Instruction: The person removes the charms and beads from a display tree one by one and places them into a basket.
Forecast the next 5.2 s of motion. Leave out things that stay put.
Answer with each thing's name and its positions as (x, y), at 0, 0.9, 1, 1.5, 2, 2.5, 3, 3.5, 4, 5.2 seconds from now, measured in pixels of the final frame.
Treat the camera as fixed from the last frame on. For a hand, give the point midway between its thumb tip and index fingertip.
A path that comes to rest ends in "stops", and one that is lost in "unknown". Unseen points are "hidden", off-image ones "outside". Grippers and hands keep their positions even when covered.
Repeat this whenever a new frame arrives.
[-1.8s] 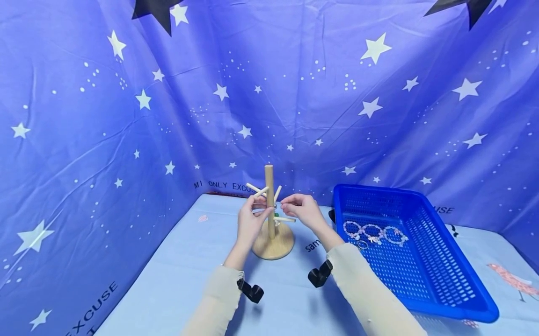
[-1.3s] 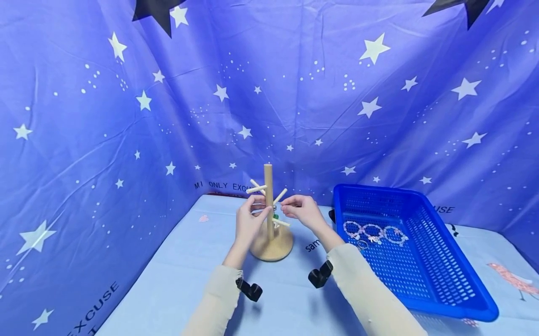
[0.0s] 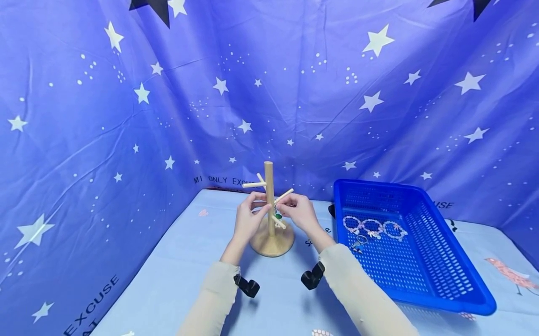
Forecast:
pink charm keychain: hidden (286, 207) (286, 207) (296, 200) (312, 196) (334, 203) (351, 210) (362, 219) (367, 229) (378, 248)
right hand: (281, 206) (294, 198) (295, 197) (306, 190) (323, 185) (347, 189) (368, 200) (382, 208) (385, 218) (390, 234)

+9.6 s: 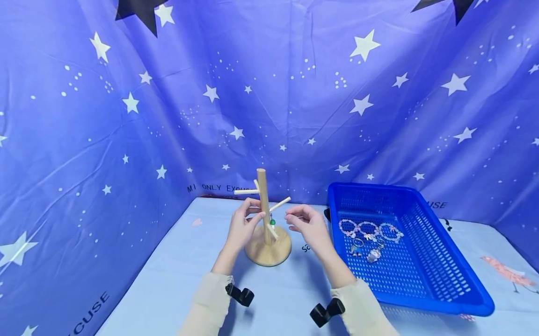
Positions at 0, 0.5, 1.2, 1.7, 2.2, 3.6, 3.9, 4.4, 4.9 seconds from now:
green bead keychain: (273, 222) (273, 222) hidden hidden (281, 216) (290, 222) (289, 228) (330, 253) (377, 244)
right hand: (290, 215) (281, 216) (274, 216) (277, 216) (287, 210) (302, 211) (305, 219) (340, 232) (390, 227)

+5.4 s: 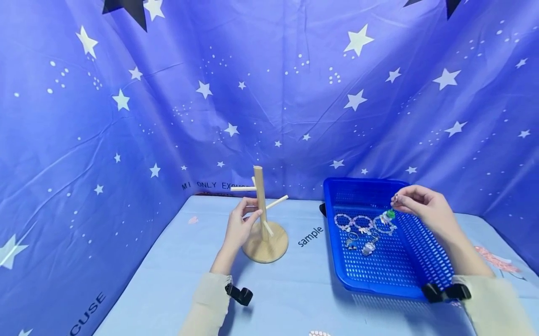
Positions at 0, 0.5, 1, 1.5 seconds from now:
green bead keychain: (390, 214) (379, 200) (372, 210) (375, 227)
right hand: (401, 198) (391, 188) (382, 199) (385, 218)

